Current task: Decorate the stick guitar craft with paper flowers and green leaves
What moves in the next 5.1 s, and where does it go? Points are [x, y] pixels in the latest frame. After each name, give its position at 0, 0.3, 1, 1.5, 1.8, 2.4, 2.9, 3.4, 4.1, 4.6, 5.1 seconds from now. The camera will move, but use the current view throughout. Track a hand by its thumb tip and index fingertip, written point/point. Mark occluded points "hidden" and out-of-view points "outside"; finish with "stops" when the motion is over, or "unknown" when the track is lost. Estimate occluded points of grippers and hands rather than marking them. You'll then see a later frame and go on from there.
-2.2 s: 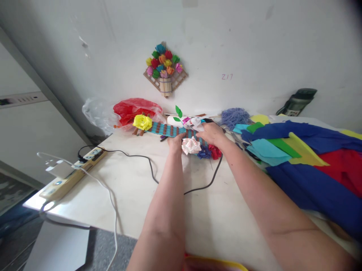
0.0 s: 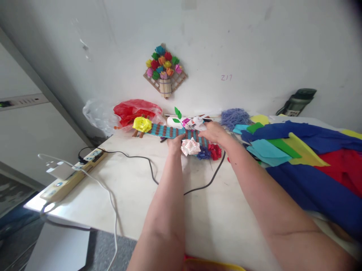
white hot glue gun: [197, 123] [198, 122] [207, 117] [201, 122] [199, 124] [199, 124] [199, 124] [200, 123] [200, 123] [201, 121] [203, 119]
left hand: [185, 133]/[180, 130] [185, 134]/[179, 130] [182, 134]/[176, 130] [182, 134]/[176, 131] [182, 134]/[176, 130] [179, 131]/[177, 129] [179, 137]/[176, 137] [182, 137]/[177, 133] stops
right hand: [199, 135]/[199, 131] [199, 133]/[200, 131] [203, 127]/[208, 128] [197, 133]/[203, 134] [195, 135]/[201, 135] [195, 135]/[201, 136] [198, 136]/[203, 136] [199, 136]/[203, 136] [199, 137]/[202, 136] [199, 135]/[205, 133] [199, 130]/[205, 131]

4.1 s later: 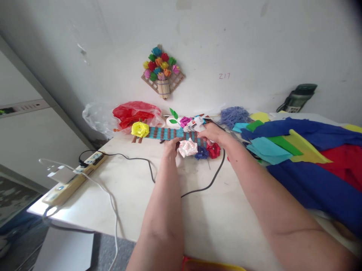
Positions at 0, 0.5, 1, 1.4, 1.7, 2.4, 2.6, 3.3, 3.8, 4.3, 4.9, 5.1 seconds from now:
white hot glue gun: [198, 123] [199, 121] [201, 119] [207, 113] [202, 119] [192, 130] stops
left hand: [182, 137]/[176, 130] [181, 138]/[176, 132] [181, 138]/[175, 132] [179, 137]/[174, 133] [176, 136]/[171, 133] stops
right hand: [198, 137]/[201, 136] [197, 135]/[203, 133] [197, 130]/[203, 131] [201, 122]/[204, 125] [196, 129]/[201, 130] [192, 142]/[195, 140] [193, 142]/[194, 141] [192, 142]/[194, 143] stops

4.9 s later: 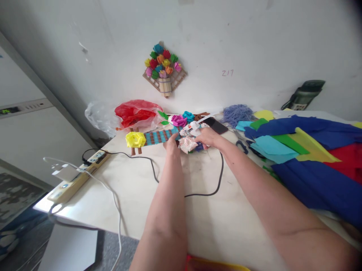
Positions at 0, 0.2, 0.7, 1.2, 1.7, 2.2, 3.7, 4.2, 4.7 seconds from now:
white hot glue gun: [193, 129] [192, 130] [192, 129] [192, 129] [193, 128] [193, 128] [195, 126] [217, 106] [236, 97]
right hand: [194, 142]/[195, 143] [194, 142]/[195, 143] [193, 141]/[195, 142] [195, 140]/[195, 141] [194, 140]/[196, 139] [195, 140]/[196, 139] [198, 139]/[199, 140] [210, 117]/[210, 120] [228, 107]/[224, 107]

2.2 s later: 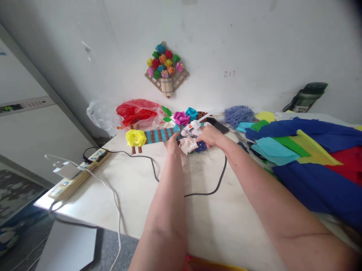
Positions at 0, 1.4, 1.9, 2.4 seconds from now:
white hot glue gun: [194, 128] [196, 126] [219, 107] [238, 98]
right hand: [196, 140]/[197, 139] [199, 139]/[200, 141] [212, 117]/[212, 120] [229, 108]/[226, 108]

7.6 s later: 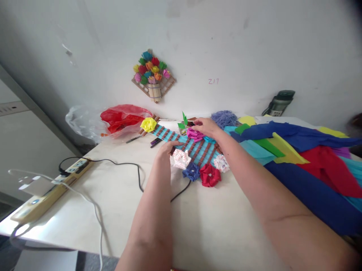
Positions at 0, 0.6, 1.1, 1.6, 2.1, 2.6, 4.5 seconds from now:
right hand: [191, 128]/[192, 125] [186, 128]/[189, 129] [183, 132]/[188, 130] [184, 133]/[187, 130] [185, 133]/[187, 130] [185, 135]/[187, 130] [186, 134]/[188, 133]

